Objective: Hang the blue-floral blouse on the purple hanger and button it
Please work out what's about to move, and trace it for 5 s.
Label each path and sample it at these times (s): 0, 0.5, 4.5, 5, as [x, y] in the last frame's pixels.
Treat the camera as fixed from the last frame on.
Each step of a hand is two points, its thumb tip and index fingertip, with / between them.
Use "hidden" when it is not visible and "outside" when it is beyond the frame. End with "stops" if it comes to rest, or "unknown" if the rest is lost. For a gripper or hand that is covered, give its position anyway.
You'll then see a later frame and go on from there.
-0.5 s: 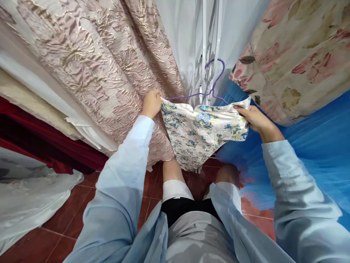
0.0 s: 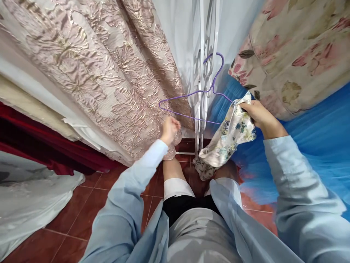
white blue-floral blouse: [229, 137] [237, 132] [194, 127] [196, 126]
left hand: [171, 114]/[175, 122] [239, 151]/[233, 144] unknown
right hand: [234, 107]/[238, 110] [232, 108]/[235, 112] [196, 160]/[198, 165] [197, 160]/[200, 167]

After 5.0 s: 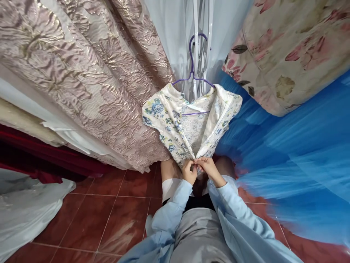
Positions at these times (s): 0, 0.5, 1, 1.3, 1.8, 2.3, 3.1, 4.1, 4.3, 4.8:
white blue-floral blouse: [191, 124] [192, 126] [193, 128] [193, 125] [186, 123] [204, 137] [221, 182] [231, 150] [219, 137] [200, 129]
left hand: [195, 164]/[196, 167] [198, 168]/[197, 172] [183, 110]/[182, 98] [193, 95]/[192, 96] [120, 81]/[127, 85] [181, 128]/[182, 131] [215, 180]/[219, 171] [196, 160]/[192, 163] [190, 159]/[188, 163] [153, 123]/[155, 121]
right hand: [194, 159]/[198, 166] [189, 91]/[191, 100] [195, 93]/[195, 103] [190, 97]/[194, 105] [188, 145]/[189, 150] [186, 149]/[188, 139] [230, 167]/[222, 171] [263, 109]/[262, 118] [233, 93]/[229, 97] [219, 95]/[219, 97]

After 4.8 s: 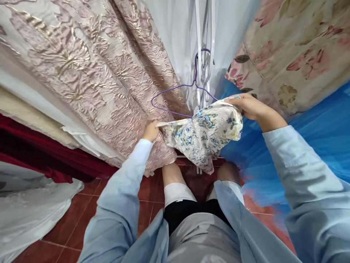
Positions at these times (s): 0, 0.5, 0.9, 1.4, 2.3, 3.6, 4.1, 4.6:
white blue-floral blouse: [203, 134] [199, 128] [203, 133] [198, 135] [193, 133] hidden hidden [201, 140]
purple wire hanger: [194, 100] [195, 98] [194, 100] [196, 101] [195, 99] hidden hidden [206, 105]
right hand: [222, 102]/[222, 104] [223, 104]/[221, 105] [228, 92]/[231, 96] [228, 101]/[231, 107] [228, 102]/[228, 103] [196, 219]/[184, 209] [203, 188]/[195, 187] [212, 157]/[223, 146]

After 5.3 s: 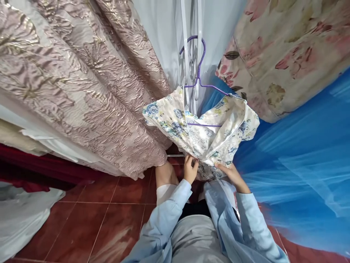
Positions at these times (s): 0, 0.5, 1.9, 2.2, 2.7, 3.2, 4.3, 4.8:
white blue-floral blouse: [202, 133] [200, 134] [199, 129] [199, 131] [195, 131] [196, 135] [191, 130] [204, 127]
left hand: [196, 161]/[196, 161] [200, 167]/[199, 162] [193, 176]/[193, 177] [200, 177]/[198, 181] [209, 184]/[207, 187] [193, 110]/[195, 101] unknown
right hand: [215, 165]/[214, 155] [213, 169]/[210, 161] [192, 171]/[193, 180] [194, 143]/[194, 152] [196, 88]/[194, 102] [198, 101]/[198, 110] [192, 157]/[194, 163] [197, 149]/[205, 131]

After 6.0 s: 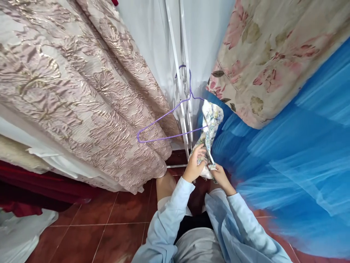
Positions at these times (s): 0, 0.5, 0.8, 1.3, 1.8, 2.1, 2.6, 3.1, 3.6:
white blue-floral blouse: [209, 137] [210, 159] [203, 205] [216, 184] [216, 155] [209, 149] [196, 157] [186, 152] [188, 139]
purple wire hanger: [183, 118] [186, 118] [192, 115] [191, 110] [191, 110] [191, 110] [191, 110] [187, 114] [191, 110]
left hand: [204, 161]/[204, 145] [179, 130]/[184, 129] [179, 132]/[184, 131] [197, 195]/[202, 185] [193, 175]/[195, 179] [186, 171]/[188, 163] [164, 172]/[164, 163] [143, 149]/[144, 148] [147, 109]/[141, 98]
right hand: [207, 167]/[207, 169] [202, 186]/[203, 188] [208, 215]/[214, 214] [228, 163]/[233, 164] unknown

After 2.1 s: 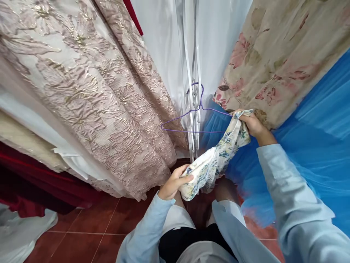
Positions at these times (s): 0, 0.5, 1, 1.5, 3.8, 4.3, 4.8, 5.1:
white blue-floral blouse: [216, 157] [203, 163] [194, 159] [196, 147] [187, 151] [190, 150] [185, 148] [185, 142]
purple wire hanger: [200, 120] [200, 120] [196, 123] [200, 120] [189, 122] stops
left hand: [195, 177]/[195, 170] [173, 177]/[172, 168] [154, 154]/[154, 153] [160, 117]/[155, 107] unknown
right hand: [235, 117]/[237, 117] [212, 124]/[218, 126] [225, 116]/[228, 117] [226, 113]/[230, 114] [190, 180]/[190, 181] [191, 179]/[193, 180] [196, 186]/[198, 189] [192, 190]/[195, 194]

